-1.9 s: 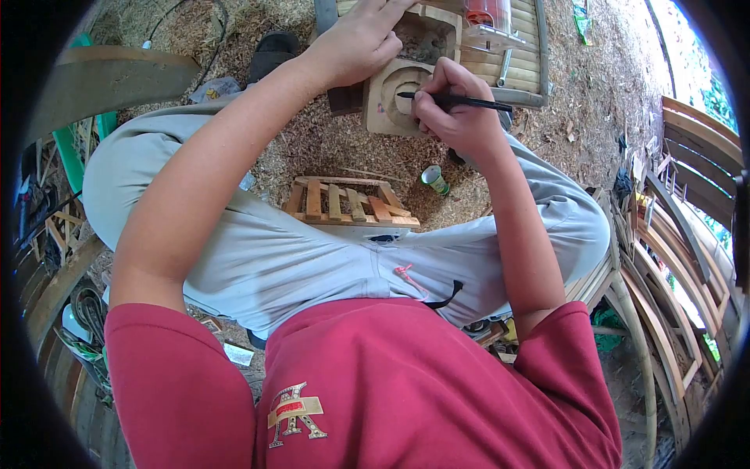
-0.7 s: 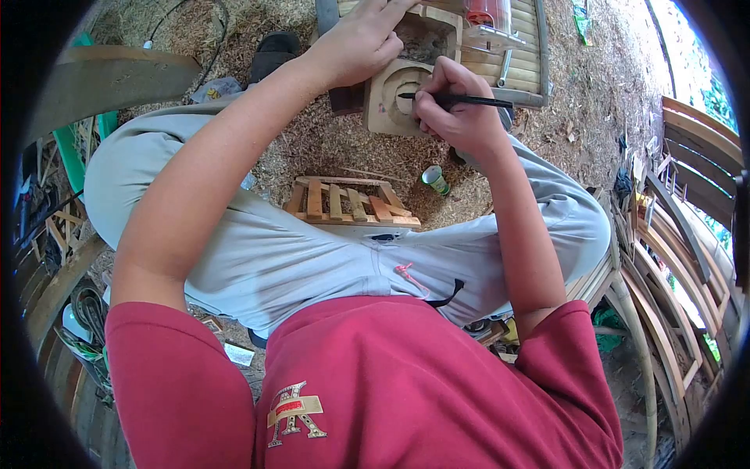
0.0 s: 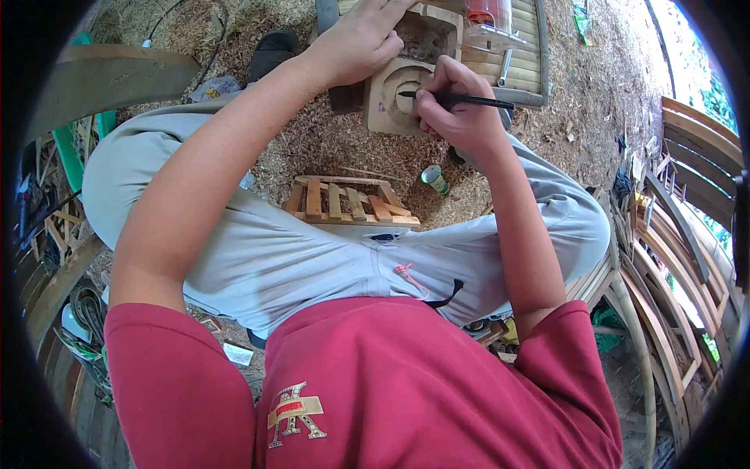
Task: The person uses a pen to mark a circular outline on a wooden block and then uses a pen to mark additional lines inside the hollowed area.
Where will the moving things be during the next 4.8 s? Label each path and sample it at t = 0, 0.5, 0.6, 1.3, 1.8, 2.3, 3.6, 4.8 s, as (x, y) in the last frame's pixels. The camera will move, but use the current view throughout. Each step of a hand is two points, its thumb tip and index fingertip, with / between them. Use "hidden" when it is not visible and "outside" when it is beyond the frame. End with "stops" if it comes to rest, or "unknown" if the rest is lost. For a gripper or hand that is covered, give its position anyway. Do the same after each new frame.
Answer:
black pen: (455, 98) (456, 99) (456, 99) (455, 97) (457, 98) (505, 76) (443, 81) (436, 80)
left hand: (393, 33)/outside (394, 32)/outside (394, 32)/outside (393, 32)/outside (394, 33)/outside (395, 69)/(381, 6) (372, 50)/(385, 7) (371, 49)/(385, 8)
right hand: (417, 98)/(433, 98) (416, 100)/(432, 100) (415, 100)/(431, 100) (417, 102)/(431, 100) (417, 104)/(431, 101) (485, 62)/(490, 66) (401, 76)/(411, 76) (394, 78)/(408, 79)

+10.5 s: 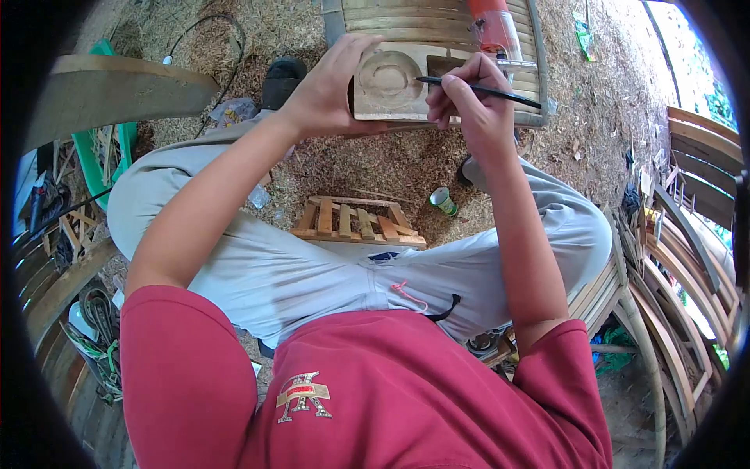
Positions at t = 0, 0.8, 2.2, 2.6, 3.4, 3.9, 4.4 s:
black pen: (479, 90) (451, 103) (441, 102) stops
carved wooden block with round and square hollows: (422, 83) (417, 119) stops
left hand: (383, 124)/(386, 38) (364, 134)/(401, 55) (368, 141)/(401, 52) stops
right hand: (446, 75)/(452, 82) (413, 93)/(424, 95) (404, 94)/(417, 98) stops

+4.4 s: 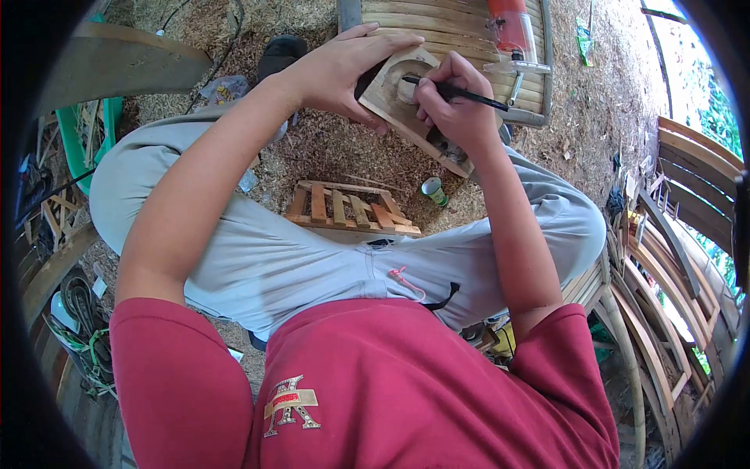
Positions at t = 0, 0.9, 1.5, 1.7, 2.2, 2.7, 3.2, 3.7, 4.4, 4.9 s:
black pen: (456, 93) (457, 92) (456, 92) (456, 92) (456, 93) (456, 93) (456, 92) (457, 94) (503, 79) (480, 75)
carved wooden block with round and square hollows: (428, 108) (428, 108) (427, 109) (427, 109) (427, 109) (427, 109) (427, 109) (428, 108) (438, 94) (439, 97)
left hand: (377, 126)/(424, 39) (377, 126)/(424, 39) (377, 124)/(424, 40) (378, 124)/(424, 40) (377, 125)/(422, 41) (378, 126)/(424, 40) (379, 124)/(424, 39) (378, 123)/(424, 40) (403, 71)/(415, 27) (399, 56)/(414, 26)
right hand: (418, 82)/(430, 87) (419, 82)/(431, 87) (419, 84)/(430, 88) (418, 84)/(430, 89) (418, 86)/(430, 90) (418, 87)/(429, 91) (418, 88)/(430, 91) (420, 86)/(431, 91) (474, 59)/(481, 63) (454, 60)/(462, 64)

